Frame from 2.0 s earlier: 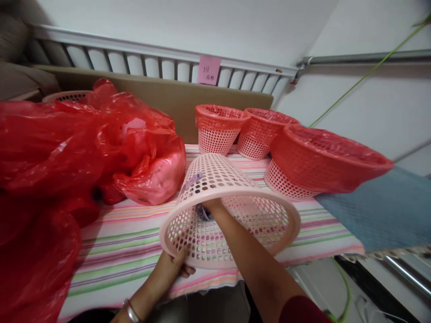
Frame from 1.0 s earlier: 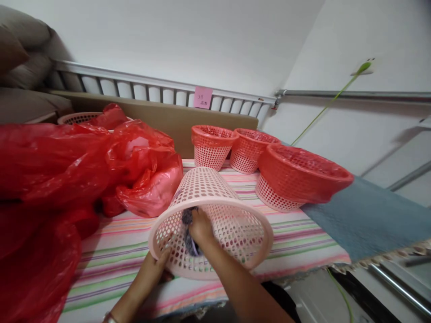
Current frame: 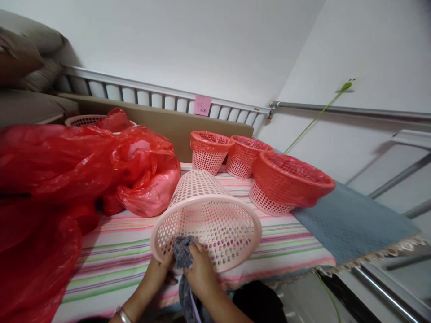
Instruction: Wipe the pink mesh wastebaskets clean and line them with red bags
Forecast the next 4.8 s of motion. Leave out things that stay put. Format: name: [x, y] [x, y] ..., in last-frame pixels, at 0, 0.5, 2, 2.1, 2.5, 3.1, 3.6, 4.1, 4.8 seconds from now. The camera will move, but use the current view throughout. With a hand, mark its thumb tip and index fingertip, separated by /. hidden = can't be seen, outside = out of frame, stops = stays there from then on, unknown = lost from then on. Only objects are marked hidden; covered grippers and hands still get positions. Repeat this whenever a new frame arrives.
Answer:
pink mesh wastebasket: [205, 221] [211, 220] [206, 219] [205, 220] [202, 220] [203, 238] [202, 241] stops
gray-purple cleaning cloth: [185, 272] [189, 220] [188, 221] [189, 222] [190, 267] [197, 301] [196, 298] [192, 291] [197, 300]
left hand: [176, 246]/[174, 239] [177, 248]/[176, 243] [172, 245]/[166, 235] [173, 245]/[168, 237] [173, 247]/[169, 238] [176, 280]/[177, 273] [169, 278]/[167, 278] [163, 274]/[166, 277] [164, 272]/[168, 270]
right hand: [189, 270]/[185, 250] [187, 201]/[185, 197] [185, 202]/[183, 198] [185, 205]/[183, 199] [192, 255]/[183, 248] [201, 288]/[189, 279] [200, 285]/[190, 279] [198, 286]/[187, 276] [196, 287]/[185, 272]

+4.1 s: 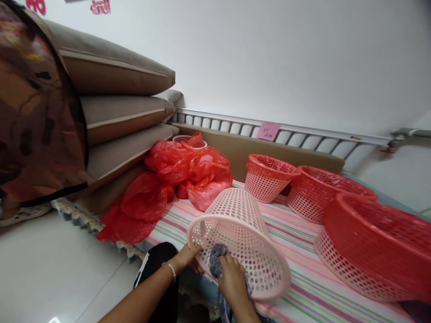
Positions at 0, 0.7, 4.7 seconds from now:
gray-purple cleaning cloth: [220, 274] [223, 282] [228, 237]
left hand: [205, 243]/[205, 251] [206, 241]/[207, 248] [211, 248]/[207, 242]
right hand: [226, 274]/[219, 262] [224, 273]/[218, 258] [225, 217]/[227, 206]

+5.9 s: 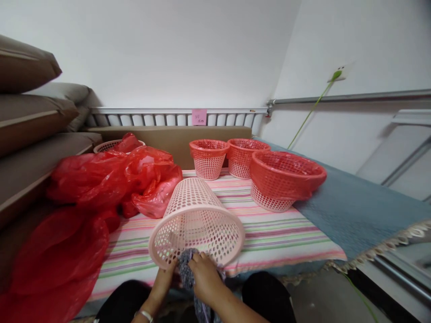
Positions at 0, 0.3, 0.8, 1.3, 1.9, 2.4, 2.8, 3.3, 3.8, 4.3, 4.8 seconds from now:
gray-purple cleaning cloth: [193, 281] [192, 282] [189, 248] [193, 235] [184, 273] [189, 228] [186, 278] [186, 258] [190, 229] [184, 277] [191, 249]
left hand: [181, 254]/[179, 251] [172, 252]/[169, 247] [178, 256]/[175, 251] [178, 253]/[175, 252] [179, 252]/[175, 247] [179, 254]/[175, 249] [177, 250]/[174, 247] [166, 246]/[164, 241] [170, 248]/[168, 243] [171, 248]/[170, 243] [180, 255]/[178, 247]
right hand: [196, 283]/[191, 272] [198, 280]/[191, 269] [188, 232]/[184, 223] [187, 220]/[183, 214] [189, 262]/[182, 245] [183, 210]/[180, 206] [186, 265]/[180, 254] [188, 260]/[183, 251] [185, 209]/[183, 204] [193, 289]/[184, 273] [189, 237]/[185, 227]

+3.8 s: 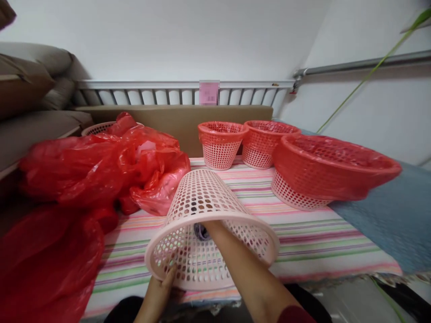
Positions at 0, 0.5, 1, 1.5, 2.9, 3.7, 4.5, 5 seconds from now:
gray-purple cleaning cloth: [201, 231] [197, 299] [204, 257] [202, 242] [208, 240] [206, 244] [202, 284] [202, 245]
left hand: [178, 260]/[175, 249] [180, 262]/[178, 250] [191, 270]/[187, 255] [189, 266]/[184, 254] [189, 259]/[184, 248] [190, 260]/[185, 246] [189, 260]/[186, 249] [189, 259]/[185, 252]
right hand: [194, 206]/[191, 200] [211, 317]/[197, 293] [200, 242]/[194, 229] [196, 220]/[191, 209] [203, 218]/[199, 209] [205, 231]/[201, 223] [206, 280]/[194, 263] [202, 225]/[197, 217]

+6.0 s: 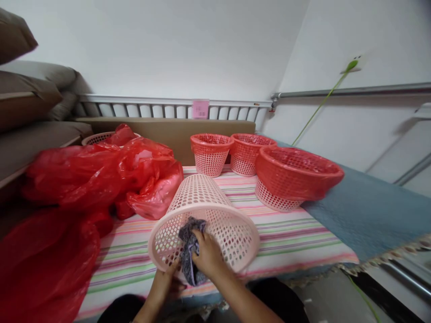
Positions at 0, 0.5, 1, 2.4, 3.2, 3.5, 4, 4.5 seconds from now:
pink mesh wastebasket: [206, 227] [205, 226] [204, 225] [208, 229] [209, 233] [212, 233] [209, 230] [199, 231]
gray-purple cleaning cloth: [191, 250] [185, 249] [191, 230] [199, 232] [191, 277] [198, 246] [197, 249] [190, 276]
right hand: [197, 249]/[194, 228] [191, 250]/[188, 233] [189, 217]/[185, 204] [192, 215]/[190, 206] [200, 275]/[191, 253] [196, 226]/[192, 213] [197, 239]/[191, 226] [198, 286]/[191, 269]

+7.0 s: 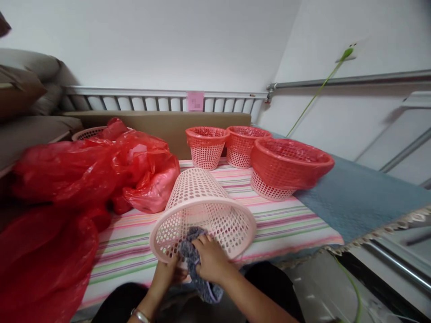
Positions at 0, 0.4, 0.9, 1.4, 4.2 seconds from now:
gray-purple cleaning cloth: [196, 265] [190, 265] [191, 219] [190, 267] [191, 230]
right hand: [199, 266]/[192, 248] [195, 257]/[189, 241] [184, 201]/[181, 196] [195, 263]/[190, 254] [184, 217]/[181, 205]

